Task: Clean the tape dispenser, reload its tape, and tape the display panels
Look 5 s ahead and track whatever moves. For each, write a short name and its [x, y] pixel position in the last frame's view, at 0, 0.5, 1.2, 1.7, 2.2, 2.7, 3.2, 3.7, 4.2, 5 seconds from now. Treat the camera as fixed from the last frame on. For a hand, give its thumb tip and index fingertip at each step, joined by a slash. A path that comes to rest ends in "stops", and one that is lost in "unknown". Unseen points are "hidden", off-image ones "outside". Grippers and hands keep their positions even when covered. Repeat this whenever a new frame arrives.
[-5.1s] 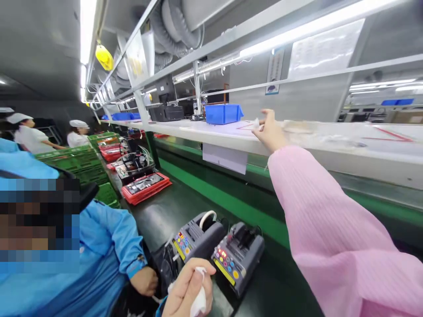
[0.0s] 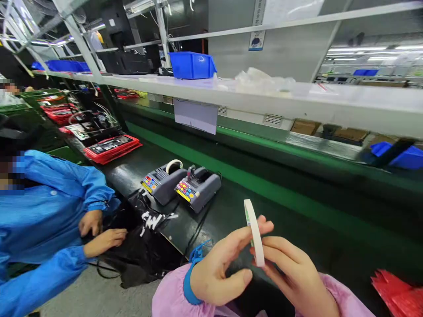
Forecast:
narrow white tape roll: [254, 232] [286, 311] [273, 286] [269, 287] [268, 281] [276, 280] [274, 281] [278, 284] [275, 283] [265, 279]
left hand: [257, 275]/[263, 228] outside/[294, 289] [266, 316]/[288, 315] [272, 308]/[279, 278] [277, 311]/[280, 277] [266, 307]/[290, 310] [280, 314]/[283, 283] outside/[290, 316] [275, 313]/[296, 310] [271, 312]/[289, 296]
right hand: [259, 265]/[251, 259] outside/[294, 307] outside/[272, 305] outside/[265, 308] outside/[267, 302] outside/[274, 298] [274, 311]/[267, 302] [295, 303]/[287, 288] [300, 315]/[291, 308] [293, 298]/[285, 294]

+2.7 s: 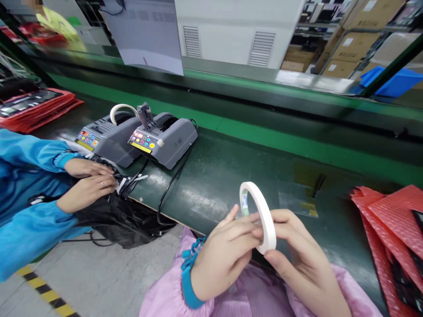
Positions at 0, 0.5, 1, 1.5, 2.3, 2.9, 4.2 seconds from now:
narrow white tape roll: [257, 217] [254, 219] [259, 221] [256, 221] [243, 219] [266, 246] [165, 108]
gray electric tape dispenser: [164, 139] [164, 139] [164, 139] [164, 139] [164, 139] [164, 139] [149, 127]
left hand: [246, 246]/[273, 243] [262, 254]/[265, 219] [257, 256]/[273, 250] [256, 251]/[281, 244] [251, 250]/[273, 230] [254, 281]/[269, 266] [122, 128]/[124, 121]
right hand: [269, 258]/[254, 238] [255, 248]/[246, 241] [280, 238]/[271, 223] [288, 249]/[276, 244] [278, 232]/[268, 230] [286, 238]/[273, 217] [156, 103]/[162, 107]

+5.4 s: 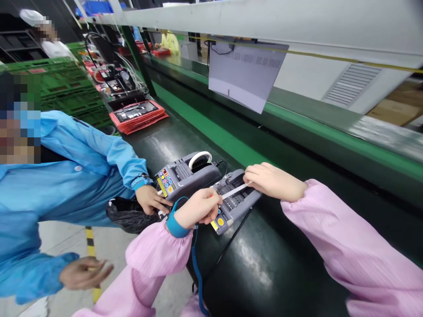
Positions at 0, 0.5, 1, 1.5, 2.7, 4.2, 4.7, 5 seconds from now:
narrow white tape roll: hidden [256, 175] [254, 172] [245, 178] stops
gray electric tape dispenser: [234, 201] [234, 201] [234, 201] [234, 201] [234, 202] [220, 211] stops
left hand: [222, 201]/[220, 204] [222, 199]/[214, 206] [221, 202]/[213, 209] [225, 198]/[214, 208] [217, 200]/[235, 198] [206, 210]/[213, 197] [174, 224]/[186, 222] [157, 262]/[169, 264]
right hand: [248, 182]/[248, 186] [244, 189]/[238, 196] [243, 190]/[237, 196] [235, 201]/[231, 203] [249, 277]/[225, 279] unknown

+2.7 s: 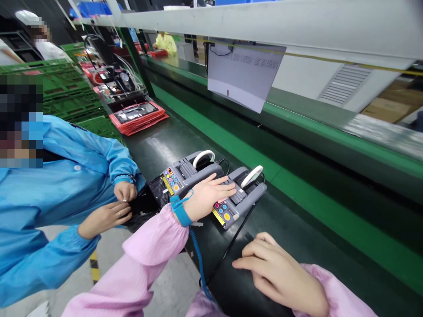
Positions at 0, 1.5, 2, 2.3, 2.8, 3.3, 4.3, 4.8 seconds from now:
gray electric tape dispenser: [239, 197] [227, 205] [226, 208] [226, 209] stops
left hand: [222, 197]/[238, 195] [212, 206]/[218, 194] [183, 220]/[194, 218] [169, 255]/[181, 257] [172, 284]/[184, 287] [183, 278]/[197, 282] [198, 265]/[211, 270] [205, 241]/[211, 238]

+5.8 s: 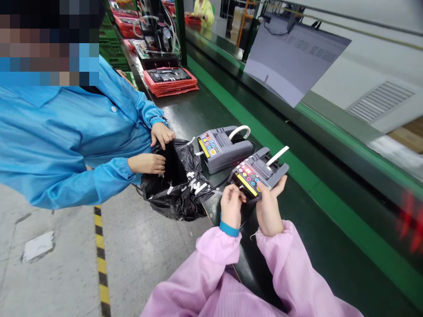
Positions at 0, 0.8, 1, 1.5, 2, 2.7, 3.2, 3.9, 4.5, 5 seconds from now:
white tape scrap: hidden [242, 188] [239, 187] [234, 191] [242, 193] [202, 178] hidden hidden hidden hidden
left hand: [235, 188]/[235, 193] [244, 191]/[241, 189] [242, 191]/[239, 192] [228, 197]/[221, 200] [243, 191]/[238, 197] [202, 179]/[203, 182] [178, 174]/[172, 172] [204, 175]/[206, 173] [220, 192]/[224, 194] [229, 187]/[229, 191]
right hand: [258, 181]/[284, 175] [253, 181]/[284, 176] [254, 181]/[284, 177] [263, 185]/[282, 173] [260, 184]/[282, 175] [258, 186]/[282, 176] [254, 181]/[280, 176] [251, 180]/[280, 177] [244, 185]/[244, 171] [251, 188]/[255, 176]

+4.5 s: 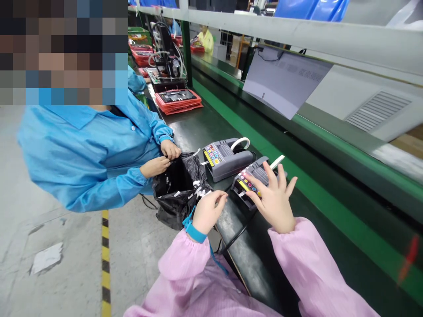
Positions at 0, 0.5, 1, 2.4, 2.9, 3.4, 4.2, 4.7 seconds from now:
gray electric tape dispenser: [255, 183] [255, 183] [260, 180] [257, 180] [258, 181] [264, 177] stops
white tape strip: hidden hidden hidden hidden hidden [239, 194] [245, 195] outside
left hand: [224, 197]/[228, 199] [233, 192]/[233, 196] [245, 189]/[241, 197] [193, 191]/[188, 187] [192, 186]/[188, 184] [198, 184]/[197, 186] [254, 207]/[236, 203] outside/[413, 312]
right hand: [246, 190]/[246, 177] [252, 192]/[256, 182] [260, 192]/[283, 178] [253, 180]/[276, 165] [257, 192]/[276, 169] [274, 200]/[284, 182] [307, 265]/[298, 251] unknown

